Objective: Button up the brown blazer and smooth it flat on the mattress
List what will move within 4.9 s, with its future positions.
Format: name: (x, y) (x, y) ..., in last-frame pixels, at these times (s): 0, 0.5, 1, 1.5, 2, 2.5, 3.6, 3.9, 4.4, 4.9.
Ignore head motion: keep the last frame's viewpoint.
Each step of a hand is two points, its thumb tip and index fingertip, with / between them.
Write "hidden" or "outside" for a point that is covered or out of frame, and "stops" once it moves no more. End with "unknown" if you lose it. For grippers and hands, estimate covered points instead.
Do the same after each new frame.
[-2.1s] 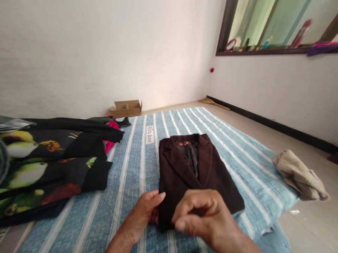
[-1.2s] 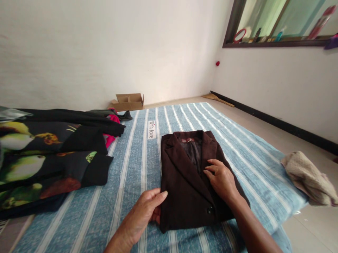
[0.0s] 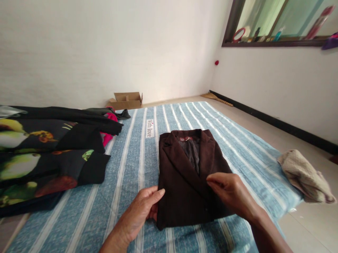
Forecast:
left hand: (168, 192)/(165, 199) (168, 189)/(167, 199) (168, 191)/(168, 199) (161, 185)/(157, 181) (203, 172)/(206, 176) unknown
right hand: (209, 182)/(209, 190) (206, 179)/(208, 187) (216, 202)/(221, 210) (210, 186)/(208, 190) (209, 182)/(206, 184) (208, 181)/(207, 185) (208, 180)/(206, 188) (208, 180)/(207, 186) (221, 231)/(228, 239) (209, 179)/(208, 188)

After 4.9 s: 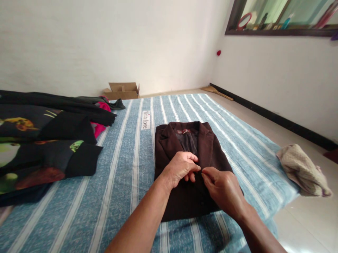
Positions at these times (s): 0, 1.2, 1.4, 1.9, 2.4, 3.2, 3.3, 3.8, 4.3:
left hand: (200, 169)/(200, 163) (201, 165)/(200, 160) (202, 160)/(199, 153) (202, 160)/(200, 155) (201, 160)/(201, 155) (205, 147)/(202, 143) (207, 143)/(201, 140) (204, 143)/(198, 139) (204, 144)/(203, 140)
right hand: (205, 173)/(204, 182) (211, 239)/(207, 243) (211, 171)/(209, 178) (210, 160)/(208, 166) (211, 183)/(212, 192) (218, 156)/(214, 162) (217, 151)/(214, 156) (213, 142)/(211, 148) (212, 141)/(211, 145)

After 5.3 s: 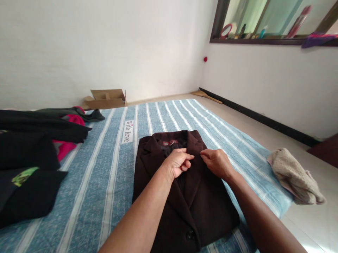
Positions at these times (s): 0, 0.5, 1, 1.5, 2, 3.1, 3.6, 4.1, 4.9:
left hand: (194, 159)/(191, 155) (195, 158)/(189, 156) (195, 157)/(192, 155) (194, 164)/(192, 158) (192, 166)/(189, 157) (197, 192)/(200, 182) (197, 192)/(200, 183) (197, 192)/(200, 182) (204, 199)/(200, 180)
right hand: (204, 155)/(200, 159) (212, 172)/(213, 178) unknown

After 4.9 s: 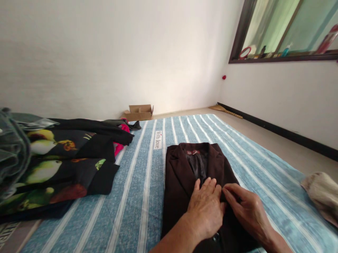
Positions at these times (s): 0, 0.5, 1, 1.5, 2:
folded dark brown blazer: (203, 192) (203, 192) (203, 192) (200, 190) (197, 184)
left hand: (228, 203)/(224, 187) (227, 203)/(222, 187) (170, 174)/(166, 171) (175, 170)/(176, 173) (175, 166)/(175, 161)
right hand: (224, 191)/(221, 193) (227, 186)/(226, 185) (237, 178)/(238, 177) (229, 175)/(222, 173) (229, 175)/(221, 166)

